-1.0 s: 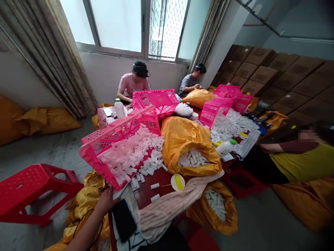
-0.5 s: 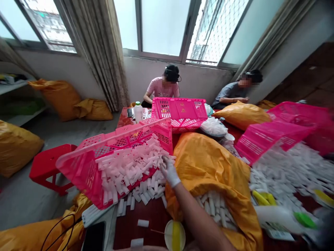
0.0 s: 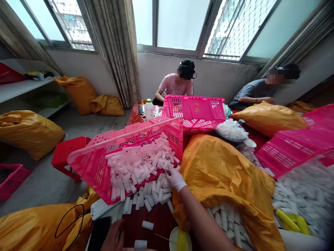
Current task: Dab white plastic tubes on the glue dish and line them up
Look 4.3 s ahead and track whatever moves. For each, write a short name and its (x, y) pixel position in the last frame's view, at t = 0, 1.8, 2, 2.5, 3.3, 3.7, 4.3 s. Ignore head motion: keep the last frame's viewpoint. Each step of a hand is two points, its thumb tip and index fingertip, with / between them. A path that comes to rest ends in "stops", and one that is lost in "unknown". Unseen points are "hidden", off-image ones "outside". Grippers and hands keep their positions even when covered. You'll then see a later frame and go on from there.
orange woven sack of white plastic tubes: (224, 187) (212, 179) (212, 175) (217, 177) (219, 192) stops
left hand: (122, 224)/(124, 214) (204, 147)/(201, 145) (207, 142)/(201, 143) (217, 133)/(215, 135) (227, 140)/(223, 140) (229, 144)/(225, 144) (210, 157)/(207, 146)
right hand: (167, 171)/(167, 167) (244, 147)/(243, 145) (254, 141)/(248, 142) (252, 146)/(244, 145) (245, 143)/(239, 140) (251, 157)/(247, 160) (255, 167)/(250, 168)

